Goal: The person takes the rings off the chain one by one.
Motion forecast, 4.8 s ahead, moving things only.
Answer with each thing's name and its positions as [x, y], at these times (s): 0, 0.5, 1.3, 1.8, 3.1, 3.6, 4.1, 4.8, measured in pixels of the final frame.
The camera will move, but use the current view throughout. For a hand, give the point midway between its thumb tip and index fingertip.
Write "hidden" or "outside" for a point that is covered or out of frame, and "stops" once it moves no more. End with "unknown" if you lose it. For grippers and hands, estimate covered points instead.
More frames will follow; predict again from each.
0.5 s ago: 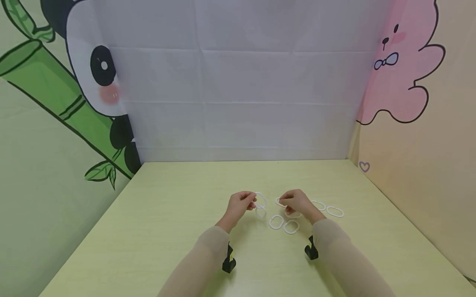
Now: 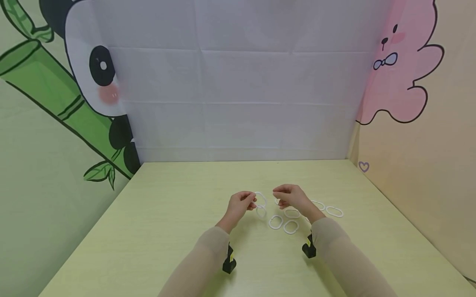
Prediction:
white plastic ring: [261, 213] [263, 213] [264, 212] [265, 211] [268, 198] [267, 200] [270, 203] [271, 205]

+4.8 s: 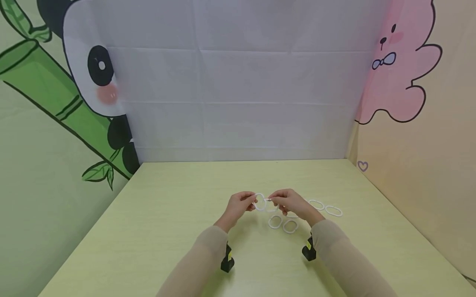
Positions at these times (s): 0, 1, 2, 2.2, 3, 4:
white plastic ring: [260, 201] [256, 203] [254, 204] [253, 205] [253, 205] [250, 215]
left hand: [250, 196] [247, 197] [243, 198] [243, 199] [242, 200] [239, 208]
right hand: [263, 199] [268, 198] [265, 201] [264, 203] [264, 207] [266, 209]

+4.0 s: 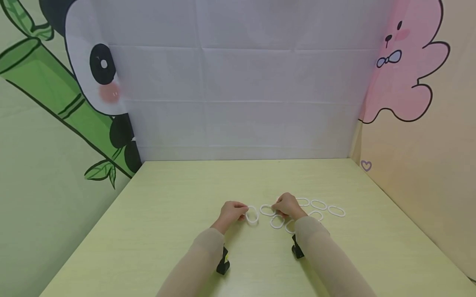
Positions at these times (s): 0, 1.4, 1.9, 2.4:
left hand: [241, 208] [236, 217] [237, 217] [240, 217]

